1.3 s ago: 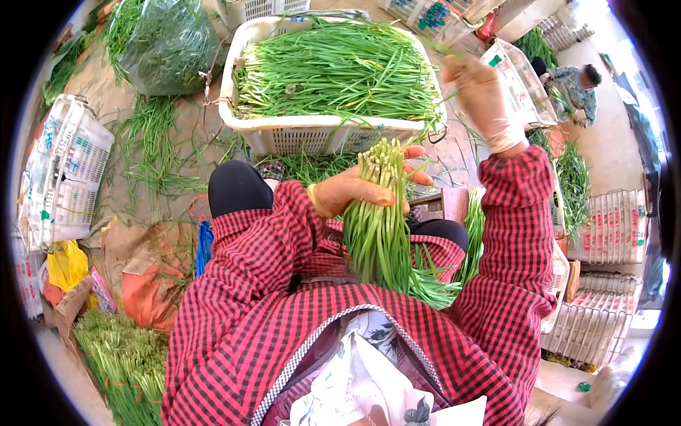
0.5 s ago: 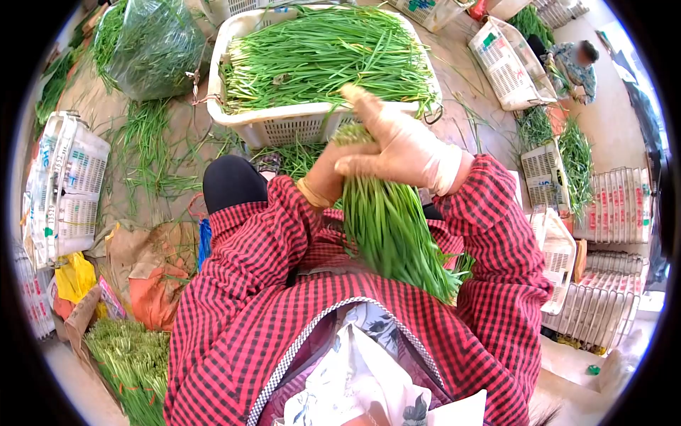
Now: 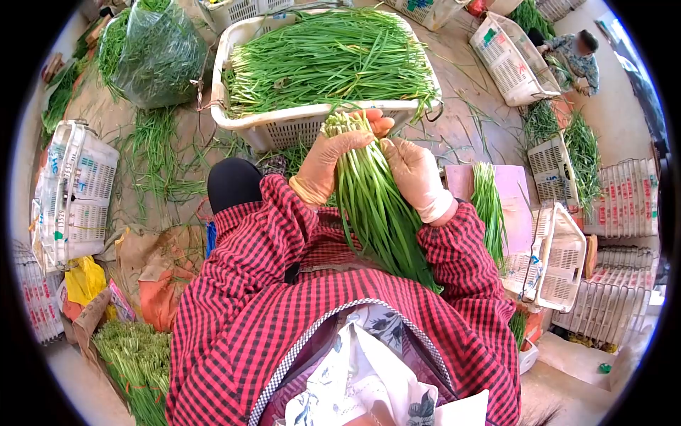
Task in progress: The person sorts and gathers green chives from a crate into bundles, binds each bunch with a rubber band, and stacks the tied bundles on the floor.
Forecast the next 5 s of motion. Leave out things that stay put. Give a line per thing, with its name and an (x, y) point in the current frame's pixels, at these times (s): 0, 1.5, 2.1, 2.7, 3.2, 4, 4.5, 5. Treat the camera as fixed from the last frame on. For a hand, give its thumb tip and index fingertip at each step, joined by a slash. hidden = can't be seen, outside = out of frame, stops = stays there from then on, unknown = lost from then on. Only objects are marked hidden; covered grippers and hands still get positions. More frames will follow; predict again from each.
bunch of green chives: (372, 197) (396, 164) (387, 185) (389, 182) (393, 181) (386, 179) (314, 99) (309, 112)
left hand: (366, 132)/(375, 113) (385, 64)/(394, 57) (404, 153)/(417, 107) (413, 130)/(414, 98) (415, 135)/(415, 98) (405, 136)/(408, 96) (211, 46)/(227, 38) (206, 78)/(217, 67)
right hand: (384, 144)/(377, 144) (390, 130)/(378, 107) (415, 157)/(350, 167) (408, 99)/(411, 99) (408, 101)/(411, 99) (421, 104)/(416, 105) (485, 133)/(485, 117) (454, 150)/(436, 159)

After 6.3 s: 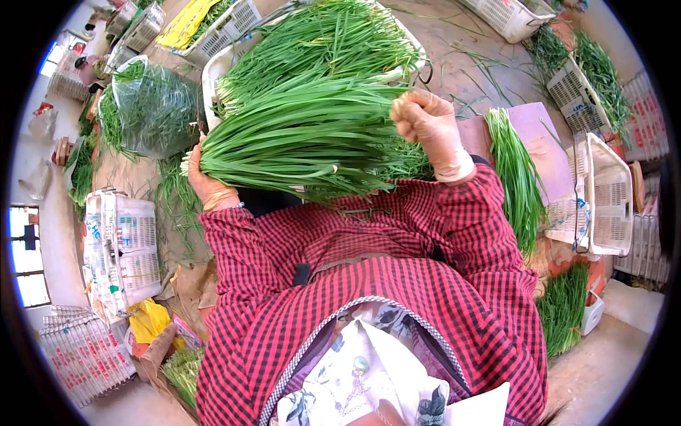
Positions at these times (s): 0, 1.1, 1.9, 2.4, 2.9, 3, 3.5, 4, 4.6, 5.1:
bunch of green chives: (296, 144) (260, 166) (481, 142) (521, 197) (548, 148) (515, 157) (509, 152) (514, 111) stops
left hand: (194, 149)/(201, 134) (161, 172)/(156, 160) (431, 51)/(442, 48) (376, 92)/(385, 88) (484, 152)/(478, 147) (496, 166)/(490, 153) (452, 123)/(453, 119) (324, 43)/(313, 32) (378, 44)/(363, 12) (376, 39)/(367, 19)
right hand: (395, 100)/(392, 111) (353, 194)/(350, 201) (502, 114)/(489, 84) (589, 194)/(579, 172) (531, 143)/(540, 130) (506, 147)/(527, 133) (510, 147)/(525, 134) (426, 52)/(435, 41) (370, 12)/(375, 12) (406, 33)/(403, 36)

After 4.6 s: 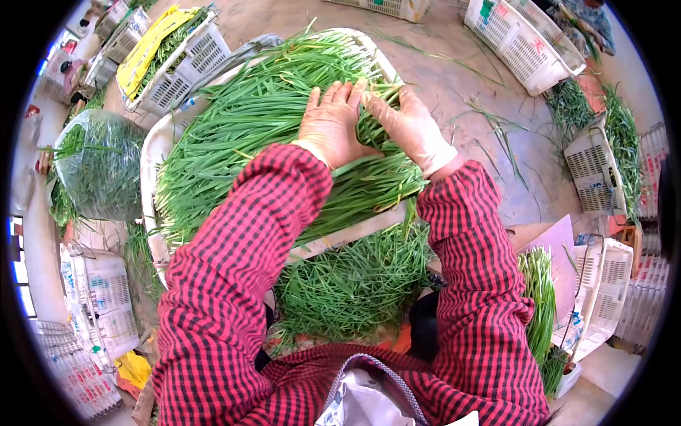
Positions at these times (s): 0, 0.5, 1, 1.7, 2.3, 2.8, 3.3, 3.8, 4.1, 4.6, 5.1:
bunch of green chives: hidden hidden (337, 176) (314, 159) (297, 181) (282, 192) (227, 219) (69, 257) (86, 248) (212, 182) (187, 261)
bunch of green chives: hidden hidden hidden (384, 174) (378, 179) (362, 177) (345, 184) (333, 204) (400, 235) (478, 334) (270, 424)
left hand: (374, 150)/(357, 81) (373, 141)/(361, 95) (393, 216)/(388, 152) (345, 158)/(332, 126) (325, 207)/(300, 152) (335, 202)/(313, 161) (168, 209)/(154, 172) unknown
right hand: (369, 98)/(377, 88) (424, 138)/(417, 133) (409, 162)/(417, 156) (442, 163)/(424, 157) (233, 259)/(278, 145) (348, 177)/(371, 127) (390, 143)/(397, 139) (409, 149)/(411, 145) (527, 167)/(511, 158) (578, 290)/(583, 272) outside

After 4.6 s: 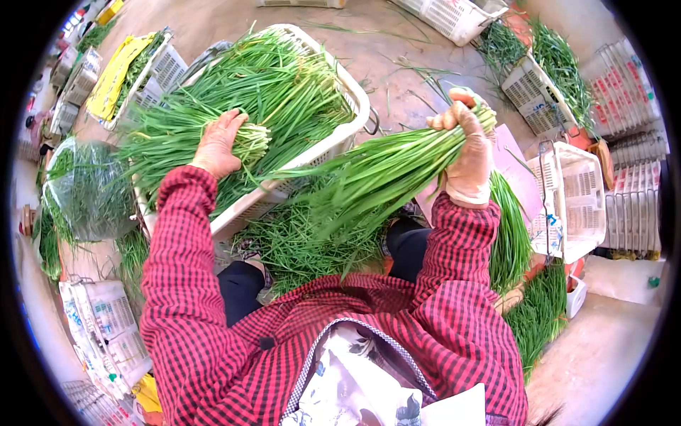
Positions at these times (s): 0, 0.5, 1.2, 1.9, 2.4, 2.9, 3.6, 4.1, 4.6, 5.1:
bunch of green chives: (197, 138) (197, 176) stops
bunch of green chives: (399, 165) (243, 224) (381, 254) (330, 264) (236, 320) (250, 303) (269, 298) (279, 317) (281, 333) (288, 346)
left hand: (235, 157)/(245, 116) (260, 222)/(252, 170) (349, 233)/(383, 237) (336, 280)/(347, 272) (246, 356)/(242, 323) (277, 342)/(254, 306) (275, 335)/(257, 305) (286, 363)/(274, 325) (282, 372)/(276, 336) (279, 385)/(279, 351)
right hand: (461, 106)/(459, 95) (220, 282)/(214, 171) (361, 259)/(379, 236) (348, 276)/(349, 262) (361, 179)/(353, 185) (267, 300)/(259, 261) (301, 298)/(306, 245) (327, 234)/(328, 224) (315, 308)/(300, 286) (383, 208)/(391, 198)

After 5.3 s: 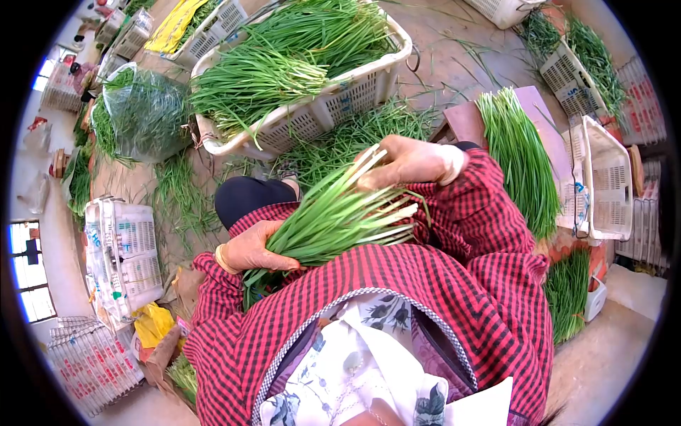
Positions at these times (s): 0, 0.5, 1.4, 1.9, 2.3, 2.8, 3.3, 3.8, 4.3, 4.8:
bunch of green chives: (325, 224) (326, 224) (315, 196) (315, 187) (316, 193) (320, 198) (304, 180) (291, 169) (289, 152) (284, 136)
left hand: (295, 265)/(311, 232) (295, 266)/(309, 239) (296, 240)/(303, 213) (302, 227)/(302, 201) (299, 236)/(301, 209) (290, 248)/(306, 211) (291, 220)/(302, 195) (277, 203)/(298, 182) (287, 176)/(303, 166) (298, 165)/(295, 148)
right hand: (362, 187)/(353, 186) (418, 122)/(419, 120) (388, 157)/(385, 138) (376, 151)/(371, 136) (377, 141)/(375, 137) (372, 122)/(346, 111) (398, 122)/(386, 111) (415, 97)/(413, 96) (329, 156)/(325, 147) (356, 145)/(361, 119)

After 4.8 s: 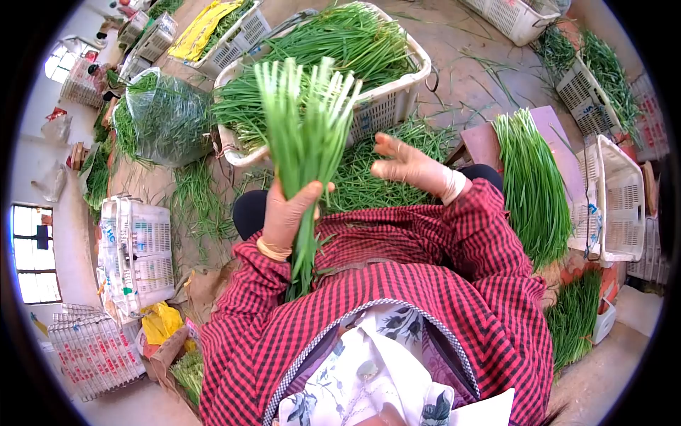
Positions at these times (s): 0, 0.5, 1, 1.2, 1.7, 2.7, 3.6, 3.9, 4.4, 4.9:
bunch of green chives: (305, 154) (391, 137) (347, 170) (345, 179) (348, 189) (326, 162) (417, 132) (465, 141) (562, 237) (625, 247)
left hand: (318, 184)/(315, 166) (366, 181)/(370, 127) (314, 177)/(349, 142) (309, 182)/(344, 149) (321, 186)/(354, 161) (336, 188)/(339, 160) (300, 191)/(291, 161) (298, 183)/(289, 159) (357, 167)/(359, 147) (383, 167)/(386, 152)
right hand: (374, 167)/(379, 140) (425, 118)/(398, 94) (425, 118)/(420, 113) (423, 135)/(421, 128) (416, 166)/(411, 159) (387, 146)/(389, 121) (526, 71)/(509, 43) (592, 108)/(582, 79) unknown

